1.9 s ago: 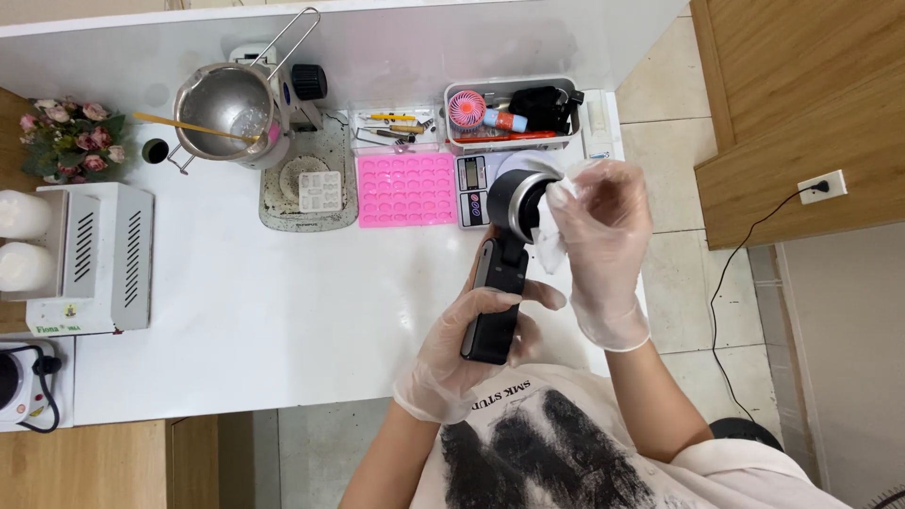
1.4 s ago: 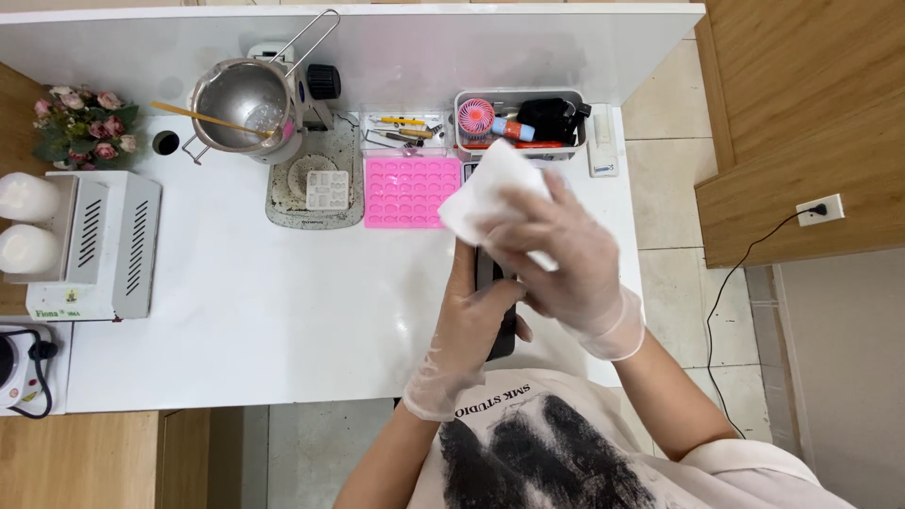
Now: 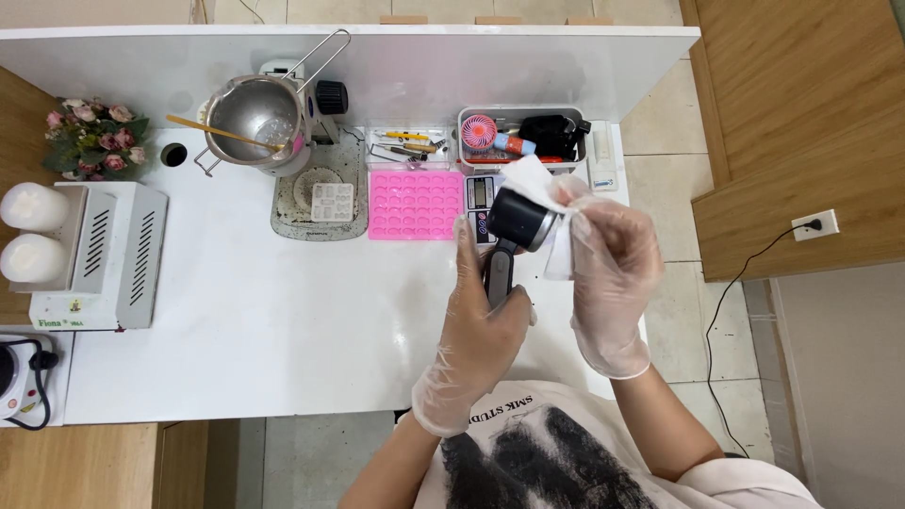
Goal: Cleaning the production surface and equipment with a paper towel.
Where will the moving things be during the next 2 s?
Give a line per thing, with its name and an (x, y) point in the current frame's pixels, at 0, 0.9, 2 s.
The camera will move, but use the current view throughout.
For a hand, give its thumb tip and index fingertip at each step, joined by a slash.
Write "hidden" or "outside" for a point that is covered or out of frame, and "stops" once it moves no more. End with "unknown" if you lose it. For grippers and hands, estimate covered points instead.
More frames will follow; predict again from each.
white paper towel: (549, 205) (505, 180) (494, 184)
left hand: (516, 296)/(460, 219) (504, 296)/(445, 218) (501, 268)/(418, 203)
right hand: (574, 218)/(583, 205) (525, 195)/(508, 179) (559, 177)/(519, 194)

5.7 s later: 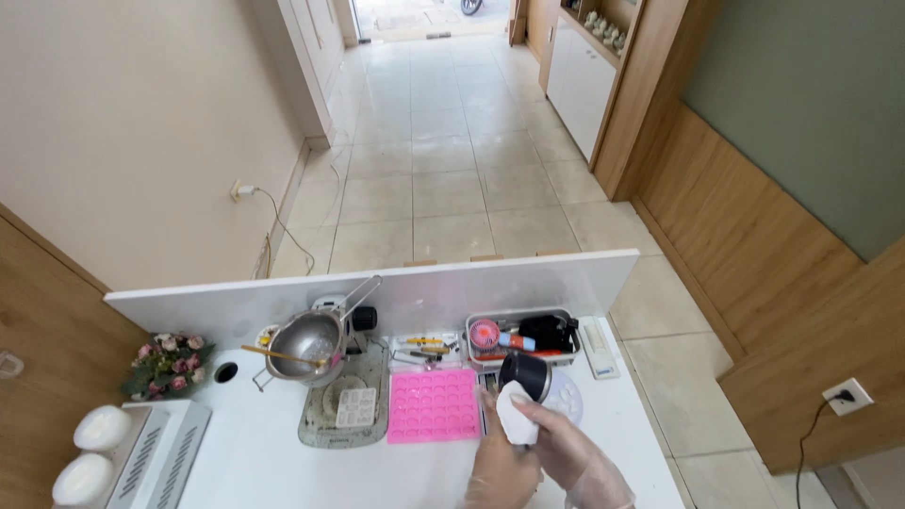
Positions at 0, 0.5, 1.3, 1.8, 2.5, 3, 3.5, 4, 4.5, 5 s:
black handheld fan: hidden (517, 423) (494, 424) (495, 375) (473, 390) (483, 394) (464, 403) (458, 400) (448, 404) (445, 367)
white paper towel: (515, 414) (538, 434) (517, 359) (499, 385) (512, 358) (514, 346) (474, 448) (475, 393) (455, 454) (441, 387)
right hand: (524, 401)/(507, 401) (536, 425)/(525, 426) (528, 404)/(497, 376) (510, 410)/(487, 390) (504, 395)/(490, 383) (515, 377)/(495, 366) (492, 469)/(465, 452) (480, 450)/(451, 425) (467, 484)/(435, 460) (450, 442)/(419, 412)

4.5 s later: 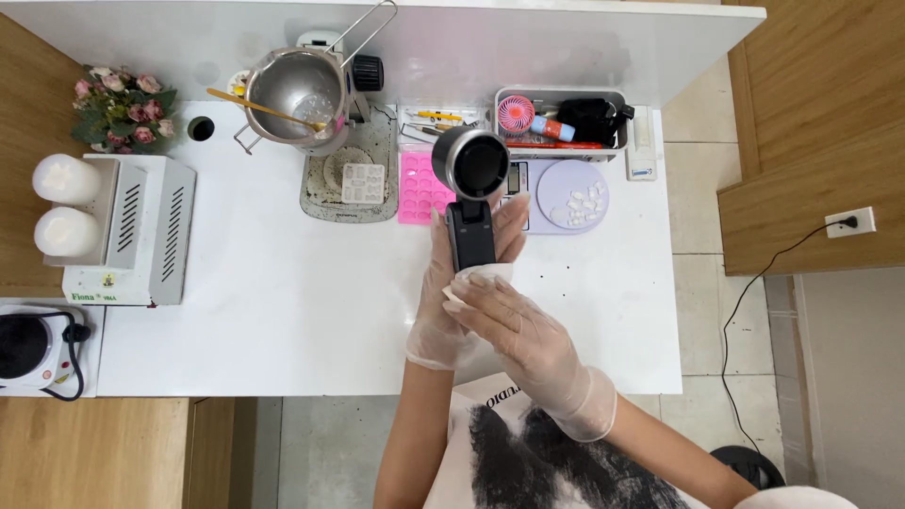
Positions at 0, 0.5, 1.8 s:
black handheld fan: (470, 215) (475, 170) (445, 184)
white paper towel: (481, 277) (473, 199) (472, 246)
left hand: (431, 211)/(504, 189) (439, 223)/(508, 193) (406, 188)/(465, 157)
right hand: (490, 306)/(458, 283) (476, 264)/(444, 229) (486, 292)/(457, 263)

